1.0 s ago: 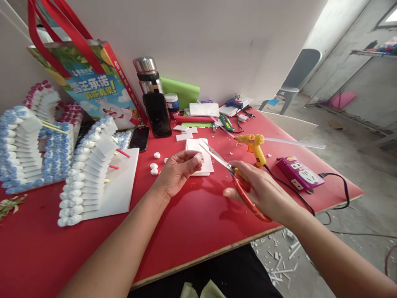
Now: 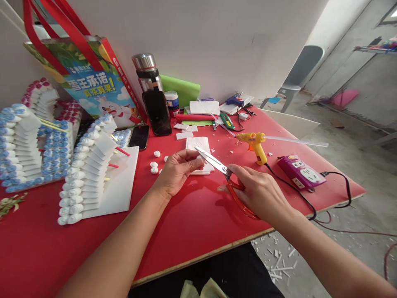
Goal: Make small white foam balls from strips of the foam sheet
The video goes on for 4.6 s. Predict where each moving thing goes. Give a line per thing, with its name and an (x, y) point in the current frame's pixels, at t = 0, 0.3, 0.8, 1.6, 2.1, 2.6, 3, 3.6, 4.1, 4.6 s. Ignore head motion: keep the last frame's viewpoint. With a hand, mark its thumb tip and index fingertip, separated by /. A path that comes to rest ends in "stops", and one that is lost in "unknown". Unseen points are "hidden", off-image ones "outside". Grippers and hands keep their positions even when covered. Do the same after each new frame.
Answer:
scissors with red and yellow handles: (231, 176) (241, 170) (232, 176) (232, 176) (242, 168) (241, 167) (240, 168) (222, 173) (222, 173) (226, 177)
small white foam ball: (201, 158) (201, 156) (202, 157) (202, 158) (202, 159) (198, 158) (194, 154) (194, 156) (196, 156) (200, 158)
left hand: (202, 161)/(199, 156) (201, 159)/(202, 151) (201, 159)/(202, 151) (204, 161)/(206, 157) (202, 161)/(206, 154) (198, 158)/(199, 155) (193, 153)/(194, 153) (196, 156)/(195, 152) (199, 155)/(195, 156) (203, 156)/(198, 160)
right hand: (223, 186)/(228, 173) (229, 180)/(234, 170) (223, 189)/(228, 169) (226, 185)/(230, 171) (232, 173)/(238, 170) (231, 172)/(236, 168) (232, 174)/(236, 170) (212, 187)/(220, 167) (210, 185)/(219, 169) (217, 184)/(223, 175)

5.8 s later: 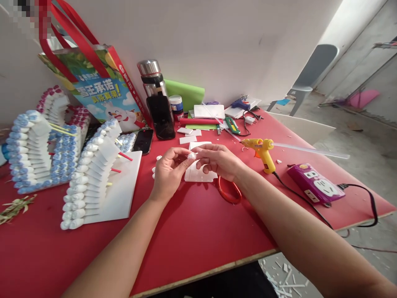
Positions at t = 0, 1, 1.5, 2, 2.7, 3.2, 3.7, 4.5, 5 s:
left hand: (196, 159)/(192, 154) (178, 149)/(180, 156) (183, 149)/(193, 156) (191, 155)/(194, 155) (190, 153)/(186, 148) (189, 154)/(191, 147) (191, 156)/(195, 145) (194, 157)/(197, 148) (190, 155)/(191, 150)
right hand: (197, 150)/(194, 152) (196, 151)/(194, 146) (192, 158)/(188, 140) (191, 161)/(184, 154) (196, 158)/(194, 154) (193, 158)/(193, 151) (191, 155)/(188, 161) (195, 150)/(200, 160) (198, 142)/(192, 159)

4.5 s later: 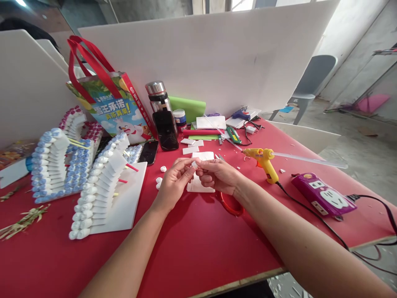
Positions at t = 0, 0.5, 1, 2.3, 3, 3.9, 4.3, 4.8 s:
small white foam ball: (195, 165) (191, 165) (185, 164) (195, 167) (194, 167) stops
left hand: (195, 168)/(198, 159) (191, 166)/(192, 161) (183, 161)/(188, 167) (194, 168)/(196, 163) (194, 167)/(196, 163) (192, 167)/(194, 163) stops
right hand: (196, 161)/(201, 170) (199, 154)/(193, 170) (196, 156)/(193, 171) (197, 167)/(198, 170) (199, 168)/(199, 171) (200, 163)/(204, 168) (246, 178)/(258, 191) (255, 164)/(260, 169)

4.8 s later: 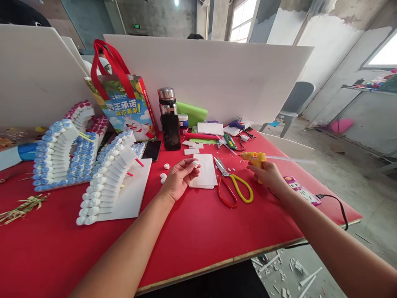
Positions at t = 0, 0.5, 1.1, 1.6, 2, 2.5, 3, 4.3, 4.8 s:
small white foam ball: (197, 164) (188, 158) (190, 159) stops
yellow hot glue gun: (256, 161) (221, 159) (220, 163) (220, 164) (220, 163) (220, 163) (220, 163) (221, 163) (227, 159)
left hand: (196, 164)/(196, 160) (188, 159)/(187, 155) (191, 160)/(191, 157) stops
right hand: (248, 166)/(252, 170) (214, 162)/(214, 171) (214, 168)/(215, 178) (213, 168)/(216, 179) (213, 168)/(218, 181) (213, 168)/(219, 181) (213, 168)/(220, 181) (214, 167)/(220, 181) (220, 160)/(222, 171)

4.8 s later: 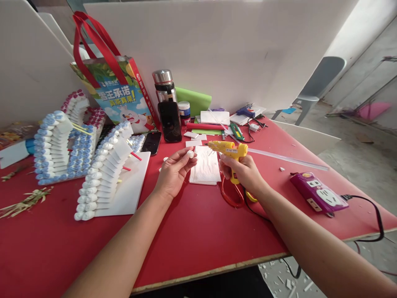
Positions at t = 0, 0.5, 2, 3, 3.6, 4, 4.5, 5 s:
small white foam ball: (191, 154) (195, 156) (197, 157) (198, 159) (198, 158) (200, 160) stops
yellow hot glue gun: (232, 153) (265, 154) (265, 158) stops
left hand: (192, 155)/(192, 148) (195, 157)/(196, 152) (198, 158)/(200, 152) (198, 159)/(201, 155) (198, 158)/(201, 155) (200, 160)/(203, 157) (200, 160)/(203, 158) (200, 161)/(203, 161)
right hand: (223, 155)/(225, 167) (254, 156)/(263, 166) (206, 159)/(200, 156) (207, 160)/(201, 158) (208, 159)/(203, 156) (203, 157)/(206, 158) (201, 159)/(206, 160) (203, 160)/(205, 160)

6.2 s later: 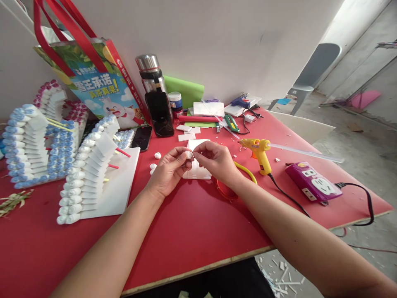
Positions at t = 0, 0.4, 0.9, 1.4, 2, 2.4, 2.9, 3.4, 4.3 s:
left hand: (188, 154)/(190, 152) (188, 153)/(189, 151) (191, 154)/(190, 151) (192, 156)/(190, 152) (193, 156)/(192, 153) stops
right hand: (195, 155)/(196, 156) (195, 156)/(195, 157) (197, 156)/(193, 158) (197, 157)/(190, 158) (196, 150)/(203, 151) (198, 146)/(201, 151) (198, 145)/(204, 151) (199, 145)/(201, 149) (207, 138)/(210, 148)

